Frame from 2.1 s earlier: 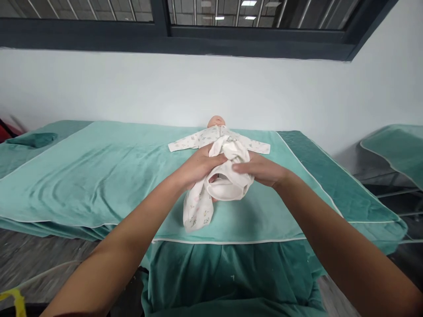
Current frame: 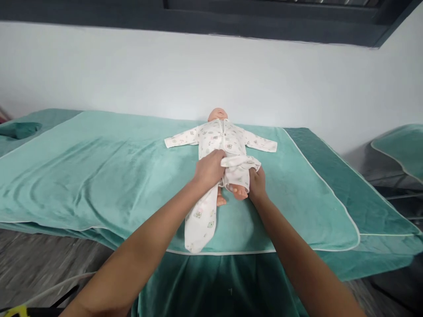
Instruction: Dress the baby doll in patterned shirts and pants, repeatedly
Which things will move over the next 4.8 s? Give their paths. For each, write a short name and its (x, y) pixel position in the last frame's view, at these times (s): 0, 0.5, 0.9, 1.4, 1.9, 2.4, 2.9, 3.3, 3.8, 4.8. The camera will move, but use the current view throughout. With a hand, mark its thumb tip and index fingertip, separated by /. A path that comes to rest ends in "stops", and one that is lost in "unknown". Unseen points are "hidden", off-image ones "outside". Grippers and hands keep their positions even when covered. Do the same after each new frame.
white patterned baby pants: (218, 187) (209, 188) (207, 185) (210, 188) (212, 185) (220, 180) (214, 180) (214, 185) (230, 209) (217, 203)
left hand: (223, 163)/(226, 164) (225, 162)/(217, 158) (226, 159)/(218, 157) (221, 163)/(215, 164) (209, 162)/(208, 154) (218, 166)/(218, 171) (213, 156)/(212, 159) (212, 163)/(209, 169) (215, 205)/(216, 210) (199, 192)/(196, 199)
right hand: (247, 164)/(243, 162) (221, 168)/(221, 160) (216, 166)/(217, 163) (214, 167)/(214, 166) (210, 179)/(211, 175) (213, 160)/(217, 162) (215, 162)/(212, 164) (212, 169)/(212, 168) (218, 186)/(217, 187) (212, 183)/(214, 183)

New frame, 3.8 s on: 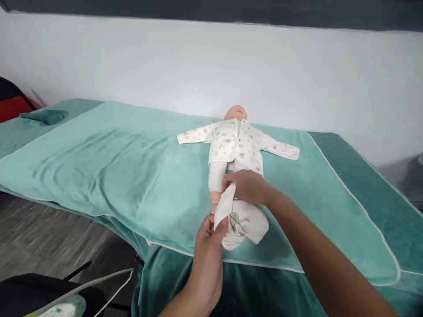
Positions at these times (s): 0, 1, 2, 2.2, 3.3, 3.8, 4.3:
white patterned baby pants: (241, 218) (226, 209) (217, 182) (218, 182) (227, 187) stops
white patterned baby shirt: (237, 144) (237, 144) (237, 144) (237, 144) (237, 138) (243, 134) (241, 145)
left hand: (226, 214)/(226, 218) (208, 195)/(205, 202) (208, 142)/(203, 158) (206, 145)/(202, 160) (222, 159)/(228, 149) (209, 129)/(208, 139) (179, 140)/(178, 147)
right hand: (229, 190)/(228, 192) (223, 187)/(224, 187) (227, 170)/(227, 175) (225, 168)/(226, 171) (237, 151)/(238, 156) (256, 142)/(255, 147) (304, 164)/(306, 167)

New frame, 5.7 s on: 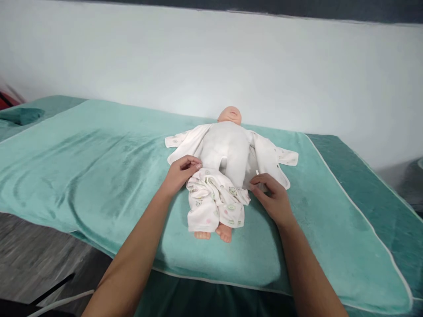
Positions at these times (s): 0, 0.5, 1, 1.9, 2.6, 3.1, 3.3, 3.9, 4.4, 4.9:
white patterned baby pants: (217, 199) (215, 202) (220, 197) (217, 186) (215, 186) (216, 189) (217, 189) (221, 190) (222, 189) (224, 183)
left hand: (201, 166)/(201, 165) (205, 176)/(205, 177) (204, 187)/(203, 187) (204, 153)/(203, 155) (207, 175)/(211, 166) (211, 177)/(213, 170) (211, 177)/(212, 171) (199, 162)/(199, 159) (206, 153)/(201, 154) (210, 137)/(207, 139)
right hand: (250, 184)/(250, 185) (240, 198)/(247, 195) (246, 162)/(252, 168) (243, 165)/(246, 170) (236, 185)/(233, 186) (232, 187)/(230, 187) (232, 188)/(230, 187) (250, 164)/(246, 168) (252, 165)/(249, 162) (249, 145)/(249, 149)

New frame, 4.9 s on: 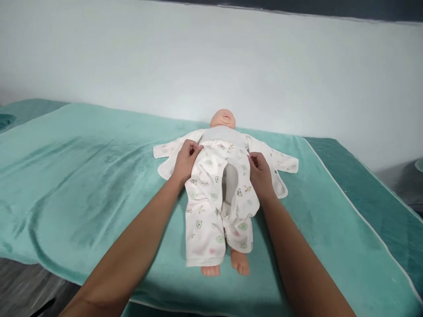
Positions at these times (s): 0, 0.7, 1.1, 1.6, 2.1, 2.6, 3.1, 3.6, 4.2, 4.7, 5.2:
left hand: (202, 145)/(199, 147) (207, 133)/(202, 138) (205, 147)/(202, 153) (200, 162)/(200, 156) (199, 160)/(198, 156) (201, 163)/(199, 158) (206, 159)/(207, 159) (209, 155)/(211, 150) (207, 157)/(208, 147) (211, 165)/(215, 153) (212, 164)/(216, 153)
right hand: (246, 154)/(246, 157) (240, 139)/(244, 144) (242, 149)/(246, 158) (243, 163)/(245, 164) (244, 158)/(240, 158) (239, 167)/(238, 160) (234, 167)/(230, 159) (233, 158)/(232, 150) (235, 158)/(234, 153) (237, 157)/(235, 157) (234, 160)/(234, 154)

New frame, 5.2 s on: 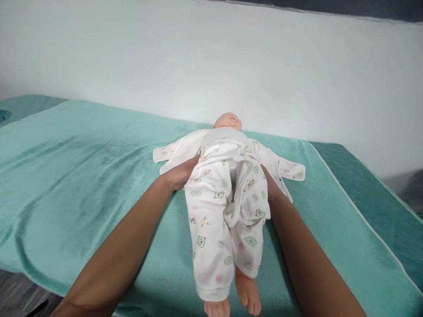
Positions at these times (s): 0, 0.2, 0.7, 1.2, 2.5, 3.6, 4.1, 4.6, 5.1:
white patterned baby pants: (227, 210) (226, 210) (226, 209) (225, 206) (222, 204) (220, 203) (221, 202) (224, 197) (222, 195)
left hand: (214, 171)/(218, 158) (215, 169)/(216, 157) (212, 171)/(215, 153) (214, 166)/(216, 158) (205, 155)/(199, 153) (214, 139)/(209, 144) (214, 133)/(210, 136) (210, 129)/(207, 131) (211, 140)/(221, 134)
right hand: (239, 167)/(238, 160) (239, 169)/(239, 163) (240, 167)/(243, 164) (240, 166)/(239, 163) (251, 163)/(250, 156) (242, 151)/(245, 151) (239, 138)/(241, 142) (242, 134)/(246, 141) (238, 147)/(231, 138)

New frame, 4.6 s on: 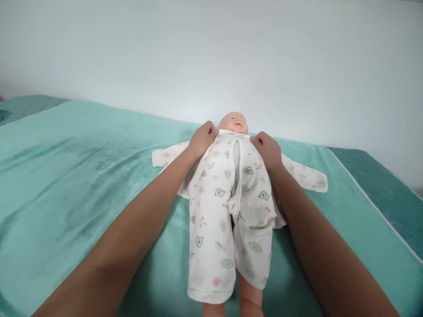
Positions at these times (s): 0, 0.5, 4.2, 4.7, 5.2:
left hand: (217, 131)/(213, 134) (217, 145)/(229, 138) (212, 166)/(215, 148) (213, 162)/(215, 148) (210, 155)/(215, 148)
right hand: (252, 138)/(257, 146) (248, 153)/(241, 142) unknown

